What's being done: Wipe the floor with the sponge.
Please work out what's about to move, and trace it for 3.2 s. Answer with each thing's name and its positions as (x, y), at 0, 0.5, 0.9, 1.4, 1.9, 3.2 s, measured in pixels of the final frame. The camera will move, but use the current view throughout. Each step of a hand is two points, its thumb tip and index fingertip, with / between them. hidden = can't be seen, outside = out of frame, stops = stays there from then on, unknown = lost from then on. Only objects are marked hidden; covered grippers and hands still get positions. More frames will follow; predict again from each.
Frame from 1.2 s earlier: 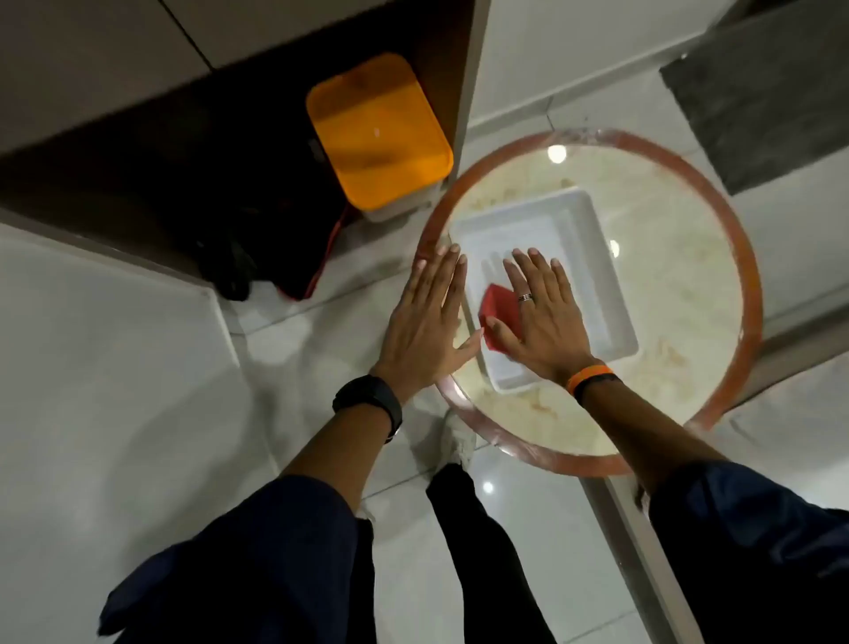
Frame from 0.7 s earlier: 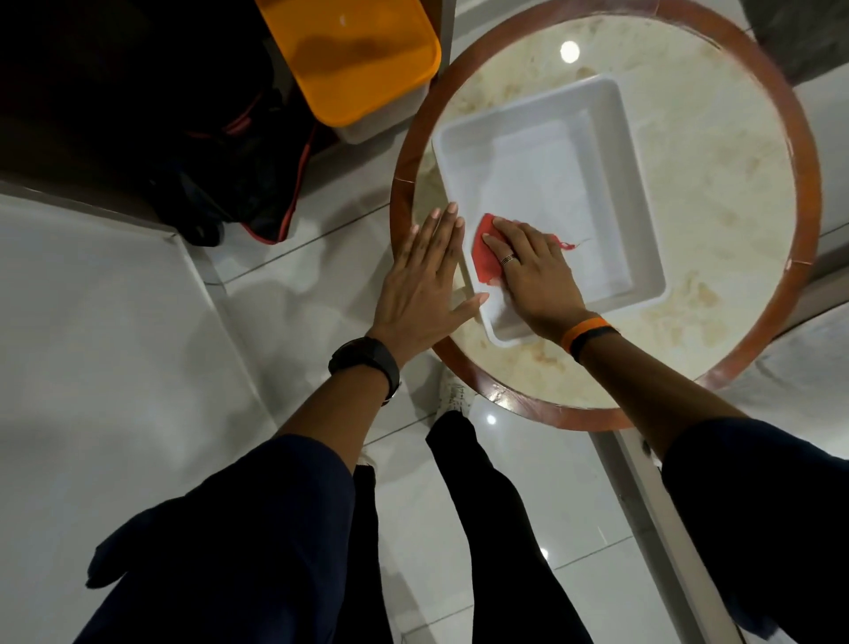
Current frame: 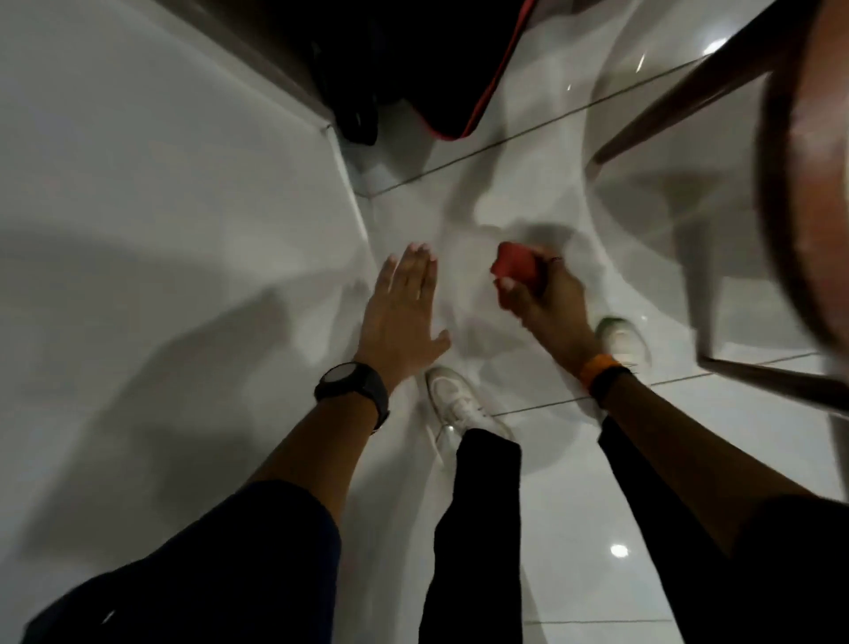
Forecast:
red sponge cloth: (517, 272) (396, 262) (364, 215) (375, 241) (403, 322) (721, 168)
left hand: (451, 331)/(423, 255) (376, 295)/(360, 240) (371, 280)/(351, 225) (371, 288)/(356, 231) (376, 311)/(366, 256) (543, 259)/(500, 159)
right hand: (506, 283)/(521, 257) (390, 252)/(401, 246) (362, 211)/(364, 207) (367, 228)/(367, 229) (395, 321)/(393, 317) (701, 245)/(732, 157)

